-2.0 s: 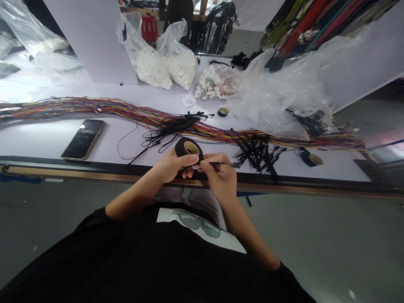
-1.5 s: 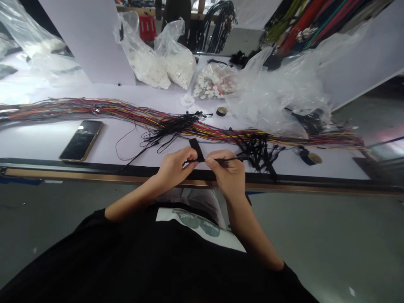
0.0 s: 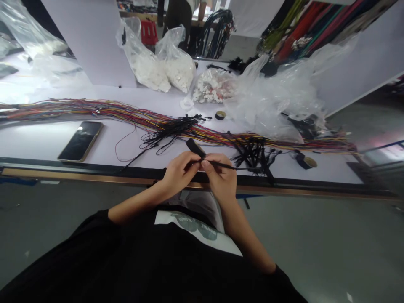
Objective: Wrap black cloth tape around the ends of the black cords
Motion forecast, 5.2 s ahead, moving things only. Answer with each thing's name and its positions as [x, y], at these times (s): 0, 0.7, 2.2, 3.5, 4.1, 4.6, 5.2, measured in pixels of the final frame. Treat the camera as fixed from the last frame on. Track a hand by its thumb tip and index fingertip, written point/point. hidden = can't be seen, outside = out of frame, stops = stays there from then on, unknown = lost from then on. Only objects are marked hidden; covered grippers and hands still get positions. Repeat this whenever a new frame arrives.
black cloth tape roll: [195, 149] [196, 183] [208, 171] [194, 155] [207, 179] [202, 153] [206, 171]
black cord with connector: [213, 162] [218, 162] [223, 164] [221, 166] [226, 166] [226, 165] [224, 148]
left hand: [197, 164]/[197, 162] [199, 207]/[200, 170] [207, 175]/[204, 164] [201, 151]/[202, 158] [200, 168]/[200, 166] [201, 166]/[202, 165] [199, 164]/[202, 165]
right hand: [203, 160]/[204, 161] [207, 159]/[211, 165] [211, 159]/[214, 164] [207, 162]/[210, 170] [210, 162]/[213, 168] [209, 158]/[211, 167] [202, 151]/[209, 162]

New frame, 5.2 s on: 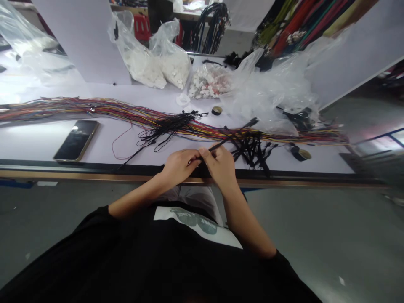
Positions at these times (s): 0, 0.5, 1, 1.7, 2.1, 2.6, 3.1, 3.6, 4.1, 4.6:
black cloth tape roll: [204, 166] [204, 159] [205, 153] [217, 142] [209, 143] stops
black cord with connector: [221, 142] [205, 135] [196, 140] [195, 145] [204, 137] [212, 149] [266, 146] hidden hidden hidden
black cord with connector: hidden hidden hidden hidden hidden hidden [163, 140] [172, 150] [181, 153] [184, 146]
left hand: [197, 159]/[200, 161] [195, 161]/[194, 164] [192, 162]/[192, 166] [196, 167]/[189, 173] [196, 168]/[193, 173] [192, 164]/[192, 162] [163, 142]/[160, 142] [174, 151]/[168, 151] [182, 153]/[180, 150] [187, 149]/[181, 151]
right hand: [200, 146]/[207, 157] [200, 161]/[196, 156] [199, 162]/[190, 148] [212, 144]/[214, 130] [194, 155]/[190, 151] [193, 152]/[203, 162] [254, 144]/[261, 149] [189, 144]/[186, 145] [183, 137]/[177, 144] [212, 152]/[206, 144]

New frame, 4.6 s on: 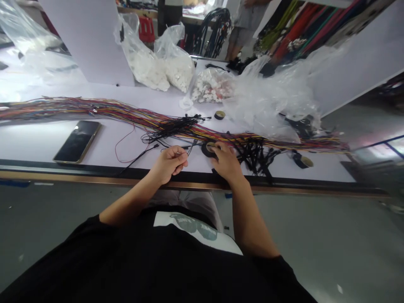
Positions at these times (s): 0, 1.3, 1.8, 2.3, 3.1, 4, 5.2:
black cloth tape roll: [210, 148] [215, 166] [212, 170] [209, 165] [204, 177] [190, 156] [195, 154]
black cord with connector: [187, 151] [202, 156] [203, 158] [202, 158] [206, 164] [210, 162] [214, 164]
left hand: [190, 154]/[184, 156] [201, 161]/[200, 153] [195, 160]/[200, 160] [201, 160]/[199, 157] [200, 166]/[200, 166] [203, 168]/[196, 165] [205, 168]/[191, 147]
right hand: [214, 157]/[208, 149] [213, 160]/[206, 161] [202, 162]/[198, 168] [202, 163]/[198, 156] [207, 160]/[205, 162] [209, 157]/[210, 161] [209, 160]/[209, 166]

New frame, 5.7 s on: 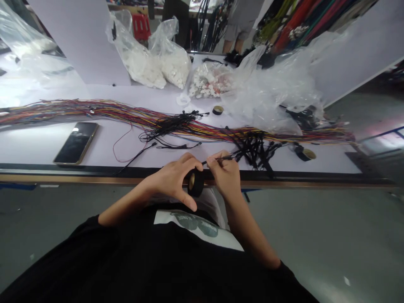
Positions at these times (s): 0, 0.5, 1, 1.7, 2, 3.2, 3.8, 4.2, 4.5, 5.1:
black cloth tape roll: [195, 183] [195, 151] [191, 167] [191, 149] [191, 164] [191, 165] [195, 153] [194, 149] [190, 153] [198, 167]
black cord with connector: [213, 160] [211, 161] [217, 158] [214, 164] [219, 156] [220, 160] [217, 161] [220, 161] stops
left hand: [201, 203]/[202, 173] [196, 163]/[196, 164] [202, 183]/[195, 161] [201, 156]/[195, 155] [205, 184]/[197, 162] [206, 184]/[198, 160] [198, 162]/[195, 168] [198, 166]/[192, 160] [201, 155]/[196, 162] [202, 169]/[198, 167]
right hand: [207, 156]/[210, 164] [202, 159]/[203, 159] [207, 155]/[210, 160] [202, 160]/[203, 164] [210, 153]/[213, 159] [209, 156]/[211, 162] [200, 159]/[202, 162] [203, 158]/[205, 161] [201, 160]/[204, 165] [205, 160]/[211, 165]

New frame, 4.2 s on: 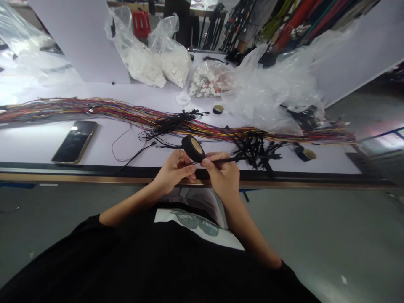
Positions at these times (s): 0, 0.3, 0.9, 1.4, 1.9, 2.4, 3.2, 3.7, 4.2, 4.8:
black cloth tape roll: [193, 148] [190, 153] [197, 166] [196, 151] [199, 161] [200, 165] [207, 157] stops
black cord with connector: [220, 161] [220, 161] [221, 162] [221, 160] [218, 145] [205, 142] [205, 146] [202, 139] [207, 148] [209, 145]
left hand: [198, 166]/[192, 160] [200, 155]/[195, 162] [201, 169]/[198, 166] [197, 162]/[196, 164] [192, 161]/[188, 164] [191, 159]/[192, 159] [192, 166]/[190, 166] [193, 165]/[185, 170] [190, 168]/[182, 177] [191, 165]/[184, 171]
right hand: [203, 157]/[205, 161] [200, 160]/[203, 164] [205, 160]/[211, 165] [203, 156]/[206, 165] [197, 166]/[197, 162] [195, 166]/[193, 150] [198, 166]/[199, 168] [197, 164]/[198, 166] unknown

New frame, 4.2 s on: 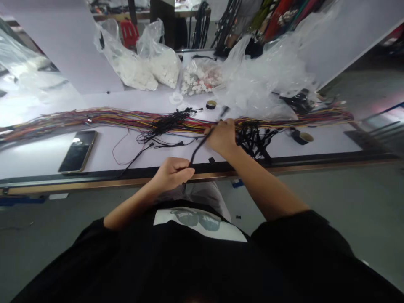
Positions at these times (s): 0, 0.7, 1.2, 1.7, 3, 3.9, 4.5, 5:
black cloth tape roll: [204, 150] [204, 151] [230, 150] [251, 142] [209, 152] [200, 154] [203, 153] [199, 144]
black cord with connector: [202, 141] [205, 139] [230, 140] [240, 137] hidden hidden hidden hidden
black cord with connector: [174, 146] [174, 146] [174, 146] [170, 141] [194, 151] [191, 147] [195, 149] [196, 155]
left hand: [189, 163]/[181, 172] [189, 160]/[183, 168] [189, 162]/[194, 152] [165, 145]/[166, 149] [196, 155]/[193, 155] [191, 151]/[193, 151] [195, 156]/[196, 158] [199, 155]/[192, 160]

